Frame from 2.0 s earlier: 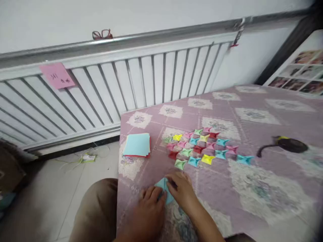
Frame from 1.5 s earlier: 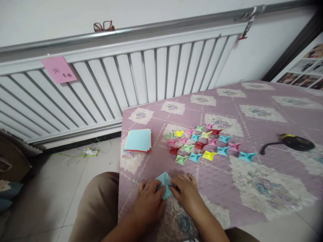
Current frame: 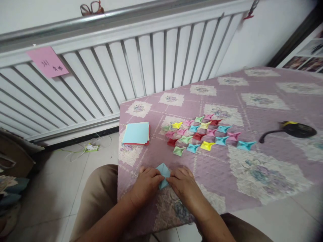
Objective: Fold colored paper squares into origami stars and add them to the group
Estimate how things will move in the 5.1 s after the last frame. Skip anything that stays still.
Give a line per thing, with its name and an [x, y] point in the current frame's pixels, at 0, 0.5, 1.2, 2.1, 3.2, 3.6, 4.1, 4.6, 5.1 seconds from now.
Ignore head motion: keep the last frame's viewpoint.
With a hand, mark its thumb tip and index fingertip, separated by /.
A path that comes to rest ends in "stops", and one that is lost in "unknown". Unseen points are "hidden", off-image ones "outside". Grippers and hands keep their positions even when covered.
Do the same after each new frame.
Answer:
left hand: [160, 180]/[165, 180] [161, 181]/[165, 181] [163, 187]/[166, 181] [164, 187]/[166, 181] [161, 203]/[164, 182] [158, 202]/[164, 183] [155, 180]/[157, 172] [158, 174]/[156, 169] [157, 175]/[158, 168]
right hand: [169, 181]/[166, 183] [168, 182]/[166, 183] [172, 182]/[166, 181] [170, 184]/[164, 177] [163, 187]/[160, 180] [170, 177]/[170, 177] [167, 176]/[170, 171] [168, 176]/[170, 170] [168, 177]/[170, 169]

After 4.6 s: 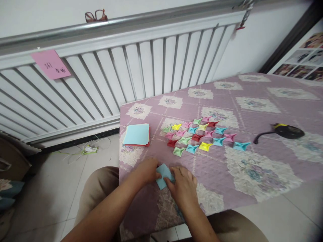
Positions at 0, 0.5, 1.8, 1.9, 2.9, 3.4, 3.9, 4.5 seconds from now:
folded light blue paper: [164, 175] [164, 176] [165, 172] [164, 172] [159, 185] [157, 182] stops
left hand: [159, 175]/[157, 170] [158, 175]/[159, 169] [163, 176]/[164, 179] [163, 174]/[164, 176] [154, 192]/[156, 192] [149, 186]/[149, 190] [150, 182]/[148, 185] [151, 182]/[148, 185]
right hand: [169, 176]/[170, 170] [169, 177]/[170, 169] [168, 175]/[167, 179] [169, 174]/[167, 176] [165, 187]/[162, 190] [166, 187]/[165, 190] [166, 183]/[169, 190] [166, 181]/[170, 188]

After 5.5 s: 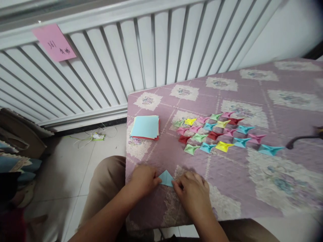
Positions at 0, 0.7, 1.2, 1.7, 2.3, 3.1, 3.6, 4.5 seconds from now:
left hand: [159, 179]/[155, 178] [165, 186]/[167, 183] [164, 186]/[168, 183] [162, 184]/[168, 183] [161, 182]/[167, 183] [152, 191]/[159, 183] [149, 190]/[156, 183] [159, 193]/[169, 182]
right hand: [175, 180]/[178, 188] [176, 181]/[179, 188] [181, 183]/[182, 186] [172, 198]/[164, 185] [165, 197]/[162, 185] [165, 197]/[162, 184] [165, 197]/[162, 185] [167, 199]/[162, 185]

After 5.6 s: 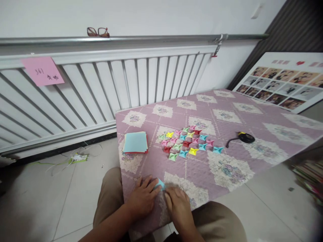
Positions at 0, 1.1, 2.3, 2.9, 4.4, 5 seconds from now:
folded light blue paper: [160, 184] [157, 188] [154, 185] [154, 180] [153, 205] [153, 203]
left hand: [152, 198]/[162, 187] [150, 196]/[157, 178] [152, 189]/[158, 176] [152, 191]/[156, 186] [149, 206]/[147, 209] [146, 209]/[149, 209]
right hand: [167, 193]/[164, 190] [162, 190]/[157, 187] [159, 185]/[155, 183] [160, 185]/[158, 190] [155, 206]/[150, 209] [157, 208]/[156, 213]

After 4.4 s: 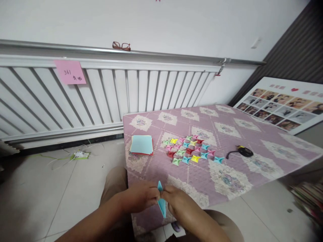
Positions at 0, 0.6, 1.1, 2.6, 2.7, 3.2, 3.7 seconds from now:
folded light blue paper: [161, 200] [162, 197] [162, 193] [160, 193] stops
left hand: [158, 200]/[156, 203] [157, 201]/[159, 202] [156, 200]/[159, 201] [154, 195]/[157, 200] [154, 195]/[157, 201] [155, 194]/[157, 199] [153, 193]/[159, 198]
right hand: [163, 201]/[159, 203] [166, 201]/[165, 206] [167, 206]/[161, 201] [167, 195]/[164, 185] [167, 195]/[164, 184] [165, 194]/[165, 186] [171, 193]/[166, 191]

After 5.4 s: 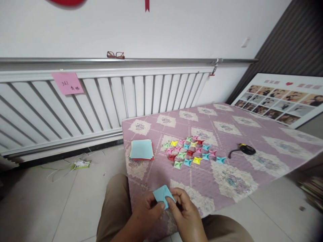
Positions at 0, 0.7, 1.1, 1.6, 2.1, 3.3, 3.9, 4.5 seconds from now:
left hand: [167, 204]/[168, 207] [163, 208]/[164, 211] [161, 208]/[159, 213] [152, 209]/[154, 208] [152, 208]/[160, 200] [163, 223]/[166, 203] [161, 221]/[164, 206] [158, 211]/[164, 204]
right hand: [166, 197]/[168, 195] [169, 188]/[170, 198] [168, 189]/[170, 199] [164, 189]/[167, 198] [163, 189]/[164, 196] [159, 224]/[157, 197] [167, 225]/[162, 203] [169, 199]/[165, 196]

